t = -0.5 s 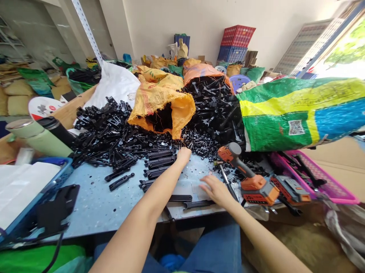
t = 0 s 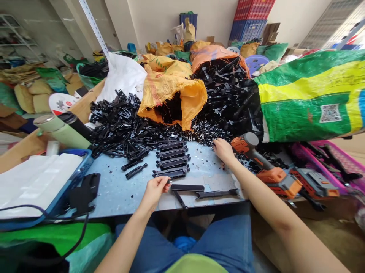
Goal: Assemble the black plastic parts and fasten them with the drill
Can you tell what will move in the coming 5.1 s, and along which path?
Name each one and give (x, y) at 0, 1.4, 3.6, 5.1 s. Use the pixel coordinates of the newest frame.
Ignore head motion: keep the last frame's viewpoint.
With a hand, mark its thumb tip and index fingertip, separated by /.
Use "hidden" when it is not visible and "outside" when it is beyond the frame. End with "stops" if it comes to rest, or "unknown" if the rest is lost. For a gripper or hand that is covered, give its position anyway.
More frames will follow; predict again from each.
orange and gray cordless drill: (262, 162) (262, 162) hidden (173, 152)
black hinged plastic arm: (187, 188) (185, 190) (167, 193) (167, 193)
black forked plastic piece: (217, 194) (206, 194) (173, 191) (173, 191)
left hand: (169, 176)/(170, 178) (201, 201)/(200, 185) (190, 163)/(179, 150) (189, 180)/(177, 163)
right hand: (216, 146)/(214, 145) (205, 196)/(200, 188) unknown

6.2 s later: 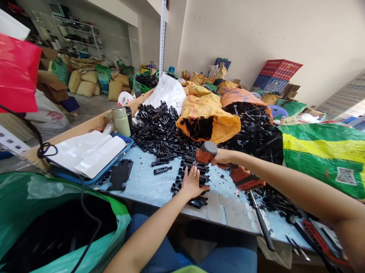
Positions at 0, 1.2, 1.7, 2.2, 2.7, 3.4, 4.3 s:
orange and gray cordless drill: (225, 164) (234, 168) (236, 177) (236, 187) (276, 217) (300, 208) (290, 200)
bunch of assembled black plastic arms: (191, 174) (191, 174) (191, 174) (191, 174) (191, 174) (191, 174) (205, 181)
left hand: (210, 186)/(200, 169) (211, 191)/(203, 176) (206, 205)/(201, 182) (205, 205)/(201, 183) unknown
right hand: (214, 166)/(211, 164) (224, 173)/(223, 172) (226, 184)/(227, 185) (226, 196)/(229, 196) (258, 206)/(252, 198) (288, 189)/(303, 188) (202, 167)/(197, 159)

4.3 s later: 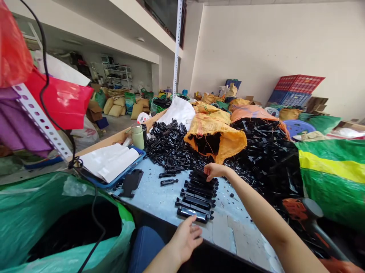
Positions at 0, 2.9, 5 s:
left hand: (195, 214)/(197, 219) (173, 153)/(170, 153) unknown
right hand: (207, 182)/(203, 173) (225, 217)/(223, 219) (218, 205)/(213, 195)

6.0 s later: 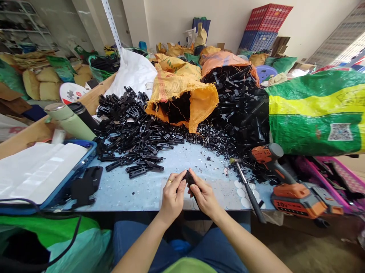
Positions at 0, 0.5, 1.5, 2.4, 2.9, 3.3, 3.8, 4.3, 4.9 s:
flat black plastic bar: (192, 185) (192, 193) (189, 190) (182, 195) (193, 192) (193, 192) (189, 191) (194, 194) (192, 170)
slotted black plastic link: (184, 181) (178, 182) (174, 195) (174, 200) (183, 205) (183, 205) (180, 203) (185, 199) (182, 172)
black forked plastic piece: hidden hidden (210, 196) (210, 198) (218, 200) (218, 200) (218, 200) (208, 199) (197, 166)
left hand: (184, 182)/(187, 171) (185, 191)/(195, 185) (193, 190)/(196, 180) (200, 207)/(194, 193) (212, 159)/(213, 161) (169, 181)/(171, 182) (175, 190)/(176, 190) (197, 194)/(190, 194) (196, 176)/(191, 164)
right hand: (191, 187)/(189, 170) (220, 136)/(219, 130) (205, 200)/(207, 194) (207, 202)/(210, 196) (219, 163)/(219, 163) (213, 161)/(211, 160) (205, 189)/(202, 189) (213, 200)/(219, 197) (185, 144)/(183, 144)

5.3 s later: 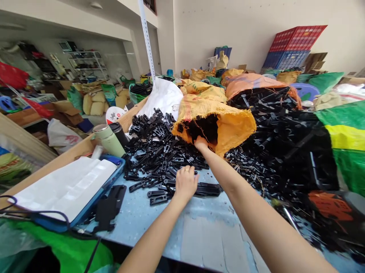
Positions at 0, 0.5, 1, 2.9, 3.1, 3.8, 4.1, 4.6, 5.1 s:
flat black plastic bar: hidden hidden (209, 155) (224, 234) (225, 238) (209, 231) (207, 230) (200, 234) (201, 237)
slotted black plastic link: hidden hidden (182, 157) (204, 224) (201, 229) (197, 252) (192, 237) (190, 242) (190, 244)
black forked plastic piece: hidden hidden hidden hidden hidden (252, 236) (245, 228) (239, 257) (241, 259)
left hand: (199, 175)/(195, 168) (175, 144)/(174, 143) (184, 156)/(185, 157) (210, 230)/(207, 213) (217, 238)/(231, 229) (204, 234)/(210, 224) (219, 240)/(222, 230) (235, 268)/(223, 237) outside/(224, 242)
right hand: (194, 142)/(196, 141) (192, 142)/(197, 141) (216, 164)/(217, 162) (230, 224)/(223, 204) (277, 162)/(272, 154) (259, 252)/(250, 245) (251, 244)/(252, 238) (248, 269)/(252, 260) (252, 271)/(255, 258)

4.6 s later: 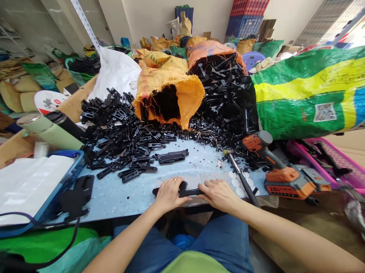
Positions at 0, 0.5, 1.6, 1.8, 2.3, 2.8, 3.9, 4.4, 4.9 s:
flat black plastic bar: (170, 190) (170, 191) (178, 187) (178, 187) (178, 187) (177, 187) (204, 228) (178, 163) (166, 160)
slotted black plastic link: (162, 197) (162, 198) (171, 199) (171, 199) (171, 199) (170, 199) (198, 232) (172, 166) (160, 164)
black forked plastic piece: (195, 192) (195, 193) (202, 192) (202, 192) (202, 192) (202, 192) (209, 230) (182, 160) (167, 156)
left hand: (192, 199)/(185, 184) (193, 204)/(185, 187) (184, 139)/(186, 137) (167, 148)/(170, 143) (154, 184)/(158, 180) (160, 184)/(159, 178) (180, 226)/(198, 223) (186, 168)/(178, 154) (142, 143)/(138, 140)
right hand: (199, 196)/(203, 191) (201, 196)/(205, 189) (210, 130)/(210, 128) (213, 137)/(211, 136) (197, 185)/(193, 185) (196, 189)/(193, 193) (210, 215)/(198, 217) (166, 125)/(168, 126) (145, 112)/(149, 112)

